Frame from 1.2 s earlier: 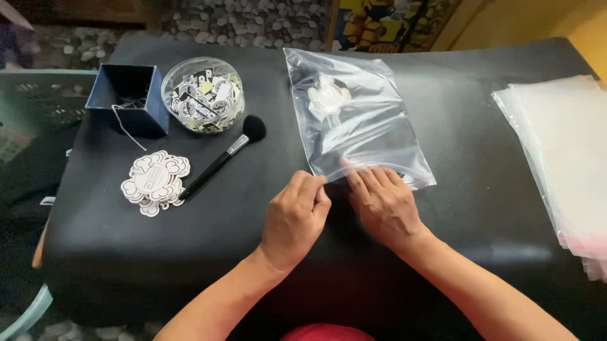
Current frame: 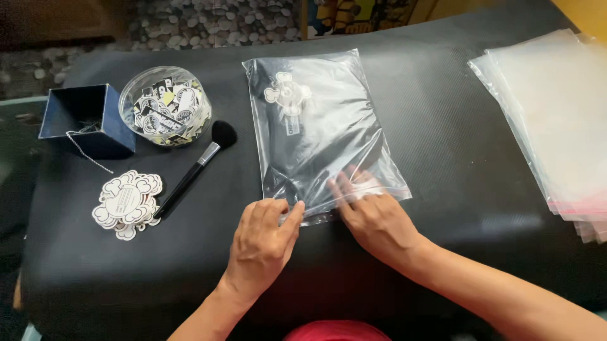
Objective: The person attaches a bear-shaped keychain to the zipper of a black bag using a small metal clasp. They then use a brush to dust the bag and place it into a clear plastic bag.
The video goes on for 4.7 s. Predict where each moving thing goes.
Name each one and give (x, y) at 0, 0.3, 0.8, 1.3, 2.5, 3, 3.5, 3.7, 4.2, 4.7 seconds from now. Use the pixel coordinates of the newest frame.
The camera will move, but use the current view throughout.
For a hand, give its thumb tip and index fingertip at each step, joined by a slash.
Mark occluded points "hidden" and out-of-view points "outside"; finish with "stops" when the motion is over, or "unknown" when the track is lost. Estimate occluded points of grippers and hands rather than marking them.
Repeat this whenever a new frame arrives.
clear plastic zip bag with black bag inside: (322, 134) (314, 131) (316, 137) (322, 138) (312, 136) (319, 127) (319, 132) (318, 139) (308, 125) (326, 136)
black rectangular sticker with white lettering: hidden hidden hidden hidden hidden hidden (149, 97) (144, 71) (342, 219) hidden
left hand: (295, 214)/(302, 206) (295, 207)/(299, 196) (298, 207)/(302, 191) (287, 205)/(299, 201) (330, 208)/(330, 206) (344, 215)/(349, 206) (344, 214)/(347, 210) (341, 211)/(348, 203) (325, 165)/(325, 164) (342, 173)/(337, 174)
right hand: (347, 205)/(331, 186) (367, 196)/(371, 164) (358, 209)/(357, 171) (371, 198)/(360, 187) (188, 113)/(195, 112) (177, 123)/(186, 116) (156, 98)/(159, 93) (145, 75)/(150, 68) (354, 223)/(343, 218) (335, 187)/(339, 184)

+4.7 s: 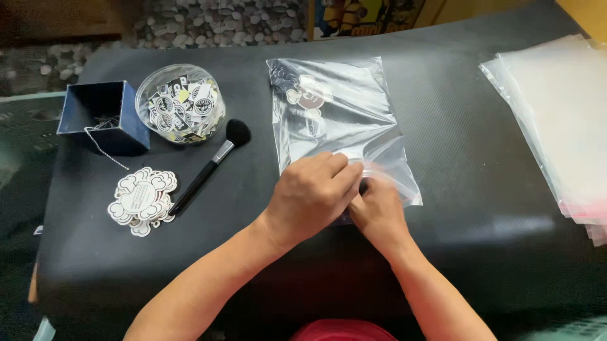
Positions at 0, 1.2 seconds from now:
left hand: (357, 171)/(351, 172) (284, 218)/(279, 237)
right hand: (347, 185)/(350, 182) (422, 202)/(422, 187)

